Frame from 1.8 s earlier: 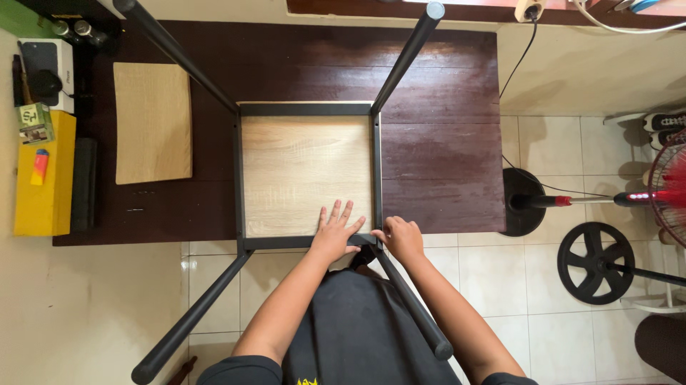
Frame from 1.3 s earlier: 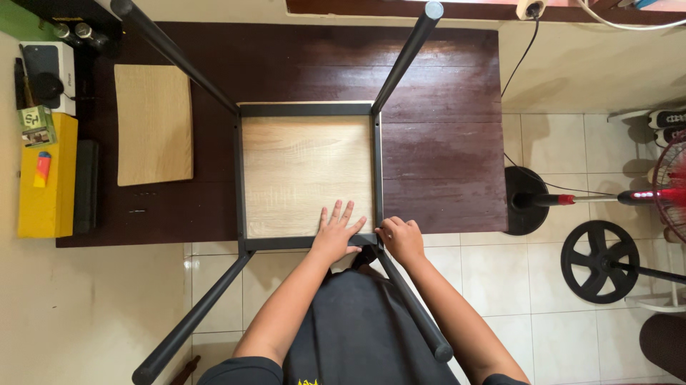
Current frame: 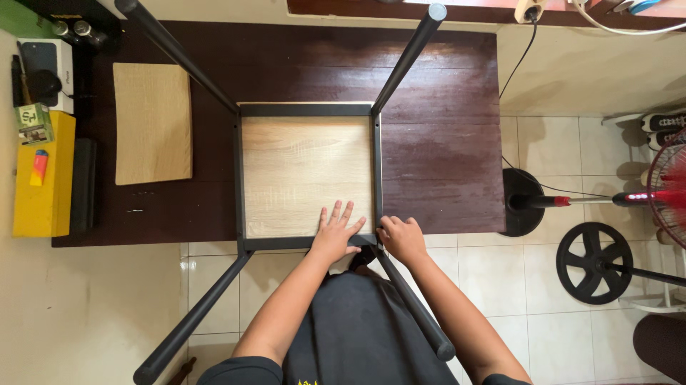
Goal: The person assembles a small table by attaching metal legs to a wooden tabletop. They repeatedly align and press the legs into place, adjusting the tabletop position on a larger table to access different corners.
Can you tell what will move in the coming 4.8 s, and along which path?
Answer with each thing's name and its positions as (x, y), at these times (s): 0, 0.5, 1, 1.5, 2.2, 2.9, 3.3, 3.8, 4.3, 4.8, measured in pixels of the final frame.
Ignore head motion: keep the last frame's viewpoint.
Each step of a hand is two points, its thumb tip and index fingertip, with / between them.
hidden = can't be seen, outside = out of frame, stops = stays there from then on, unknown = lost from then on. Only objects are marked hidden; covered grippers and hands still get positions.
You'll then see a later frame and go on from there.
right hand: (378, 229)/(386, 229) (372, 232)/(390, 230) (376, 227)/(386, 231) (389, 224)/(393, 223) (400, 216)/(400, 224) (391, 216)/(394, 225) (388, 217)/(388, 222) (388, 218)/(386, 223) (388, 217)/(386, 224) (390, 216)/(391, 214)

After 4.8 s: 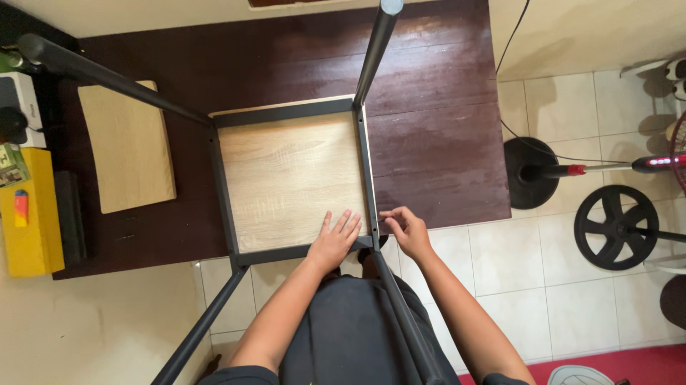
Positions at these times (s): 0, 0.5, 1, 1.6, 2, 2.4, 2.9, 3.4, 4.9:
small metal hex key: (383, 218) (376, 230) (374, 233) (371, 232) (372, 232) (373, 231) (373, 232) (374, 232) (369, 228)
right hand: (388, 218)/(388, 216) (378, 231)/(379, 225) (374, 236)/(376, 231) (370, 233)/(376, 229) (370, 232)/(375, 229) (372, 233)/(377, 229) (372, 233)/(376, 229) (373, 233)/(382, 232) (369, 228)/(379, 231)

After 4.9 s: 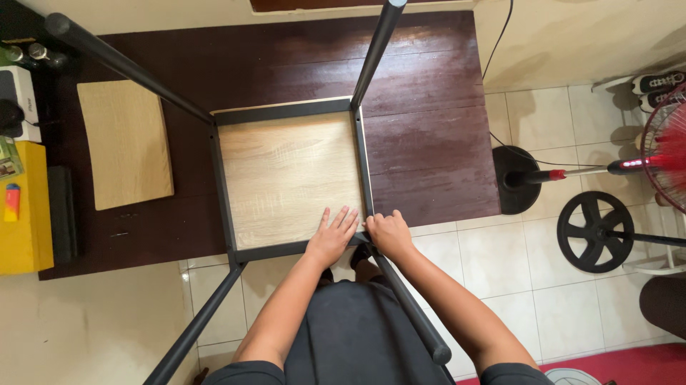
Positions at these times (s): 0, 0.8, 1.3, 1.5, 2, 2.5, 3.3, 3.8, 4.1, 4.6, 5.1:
small metal hex key: (367, 225) (375, 224) (381, 224) (378, 219) (373, 222) (369, 225) (370, 221) (369, 223) (370, 223) (371, 228) (372, 221)
right hand: (366, 224)/(376, 227) (384, 229)/(393, 227) (389, 219)/(385, 215) (382, 217)/(379, 214) (374, 220)/(375, 218) (369, 228)/(372, 227) (379, 227)/(375, 221) (369, 225)/(380, 229) (371, 229)/(373, 227) (373, 226)/(370, 226) (383, 234)/(372, 226)

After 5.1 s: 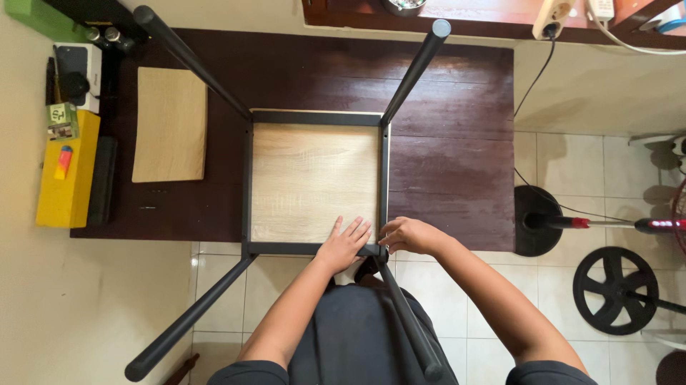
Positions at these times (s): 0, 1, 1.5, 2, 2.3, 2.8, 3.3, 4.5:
small metal hex key: (383, 238) (380, 237) (380, 247) (379, 256) (379, 253) (380, 254) (382, 251) (380, 218)
left hand: (361, 259)/(369, 230) (362, 262)/(369, 230) (361, 264)/(370, 232) (348, 267)/(367, 237) (345, 267)/(366, 241) (347, 252)/(367, 241) (354, 247)/(354, 222) (272, 200)/(243, 181)
right hand: (391, 254)/(382, 244) (378, 239)/(389, 240) (384, 244)/(388, 246) (382, 244)/(378, 256) (381, 253)/(391, 252) (379, 254)/(388, 256) (381, 254)/(389, 254) (387, 213)/(384, 222)

